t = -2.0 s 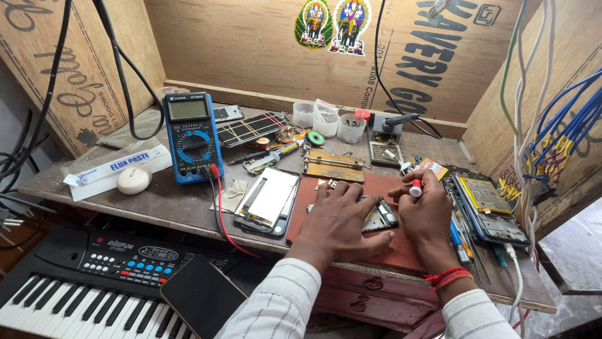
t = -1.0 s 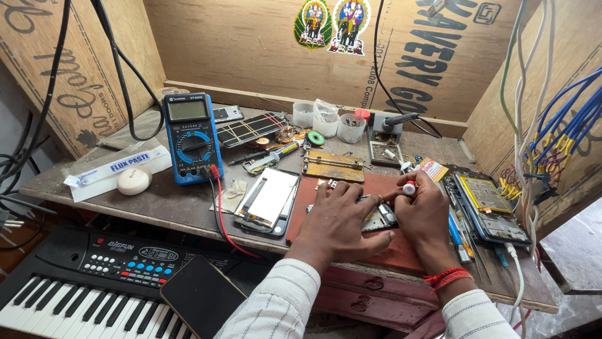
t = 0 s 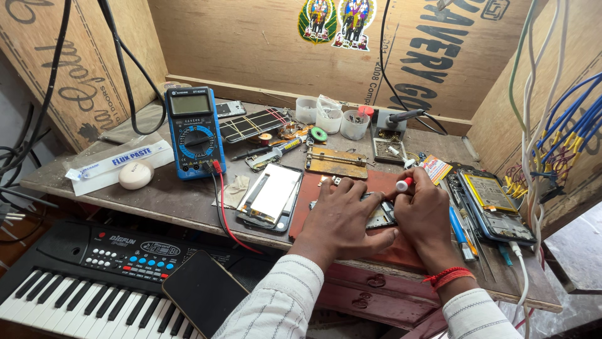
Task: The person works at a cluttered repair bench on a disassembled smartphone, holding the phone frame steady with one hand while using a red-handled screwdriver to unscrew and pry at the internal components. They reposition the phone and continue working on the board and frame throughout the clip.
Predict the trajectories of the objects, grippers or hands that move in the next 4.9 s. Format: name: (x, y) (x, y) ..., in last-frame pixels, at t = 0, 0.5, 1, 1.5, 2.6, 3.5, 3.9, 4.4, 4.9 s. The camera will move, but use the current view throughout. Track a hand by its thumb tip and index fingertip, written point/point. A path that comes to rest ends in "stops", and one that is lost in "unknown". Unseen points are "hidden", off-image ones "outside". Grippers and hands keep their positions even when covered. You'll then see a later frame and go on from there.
red-handled screwdriver: (405, 184) (410, 183) (415, 182) stops

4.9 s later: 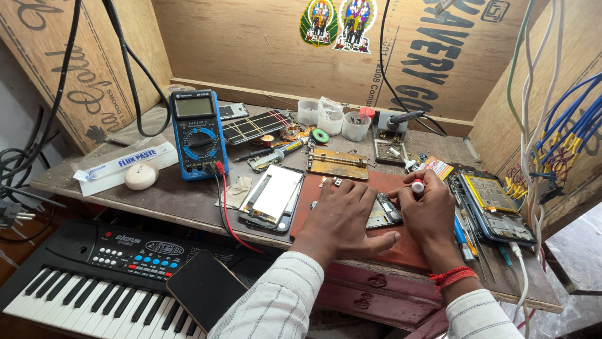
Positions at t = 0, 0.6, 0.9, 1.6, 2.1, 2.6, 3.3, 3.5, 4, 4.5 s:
left hand: (394, 240)/(369, 197) (393, 238)/(370, 205) (399, 243)/(371, 203) (400, 244)/(379, 196) (399, 245)/(383, 197) (399, 242)/(378, 201) (399, 243)/(377, 202) (399, 243)/(378, 201) (400, 243)/(375, 201) (401, 244)/(384, 197)

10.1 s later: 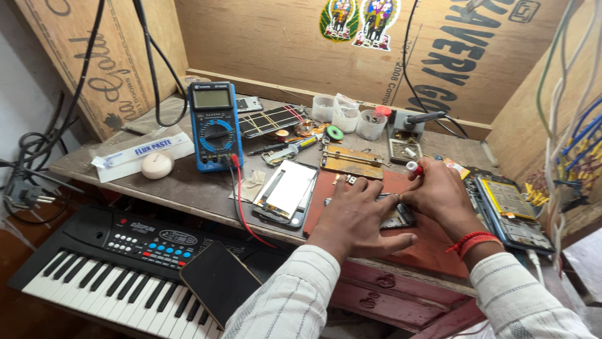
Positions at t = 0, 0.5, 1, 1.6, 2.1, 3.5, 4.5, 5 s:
red-handled screwdriver: (417, 170) (424, 172) (424, 171) (427, 171) (430, 171) (422, 170) stops

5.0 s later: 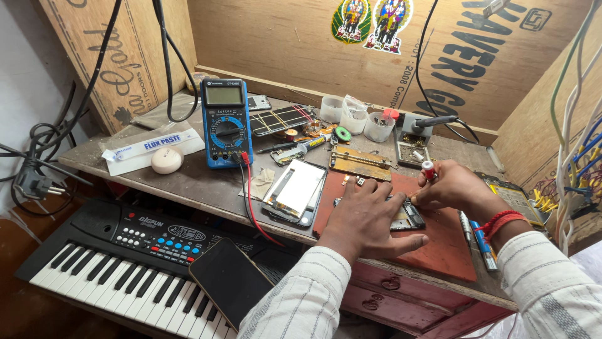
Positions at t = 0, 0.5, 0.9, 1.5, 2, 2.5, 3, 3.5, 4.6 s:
red-handled screwdriver: (429, 172) (424, 170) (421, 171) (451, 191) (421, 193) (423, 195) (444, 192) (446, 189) (449, 179)
disassembled smartphone frame: (403, 218) (402, 217) (401, 218) (391, 212) (383, 212) (371, 212) stops
left hand: (425, 245)/(397, 202) (424, 246)/(396, 201) (424, 246)/(396, 199) (380, 187)/(368, 161) (372, 198)/(361, 170) (366, 235)/(351, 182) (357, 227)/(342, 183) (365, 231)/(341, 182) (362, 243)/(349, 190)
right hand: (414, 200)/(423, 187) (414, 202)/(423, 187) (416, 202)/(425, 188) (436, 186)/(437, 176) (413, 189)/(413, 186) (415, 192)/(414, 187) (433, 185)/(432, 180) (422, 187)/(438, 177) (431, 176)/(428, 171)

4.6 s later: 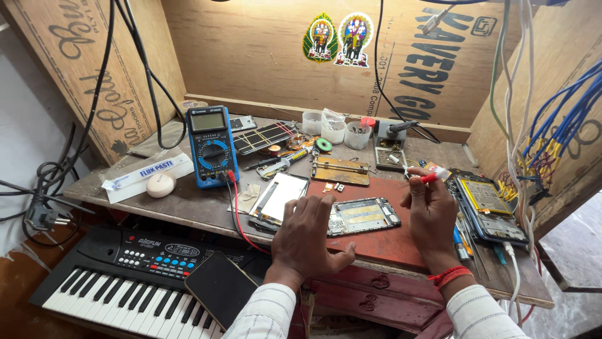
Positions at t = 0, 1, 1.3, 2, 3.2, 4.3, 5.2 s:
red-handled screwdriver: (428, 178) (430, 175) (441, 175) (426, 180) (420, 180) (404, 181) (422, 182)
left hand: (352, 246)/(333, 197) (353, 245)/(335, 200) (354, 244)/(338, 201) (354, 245)/(337, 207) (355, 243)/(337, 218) stops
right hand: (411, 177)/(409, 173) (411, 185)/(415, 199) (421, 183)/(421, 192) (407, 193)/(410, 206) (404, 195)/(410, 208) (395, 195)/(405, 175) (408, 192)/(427, 159)

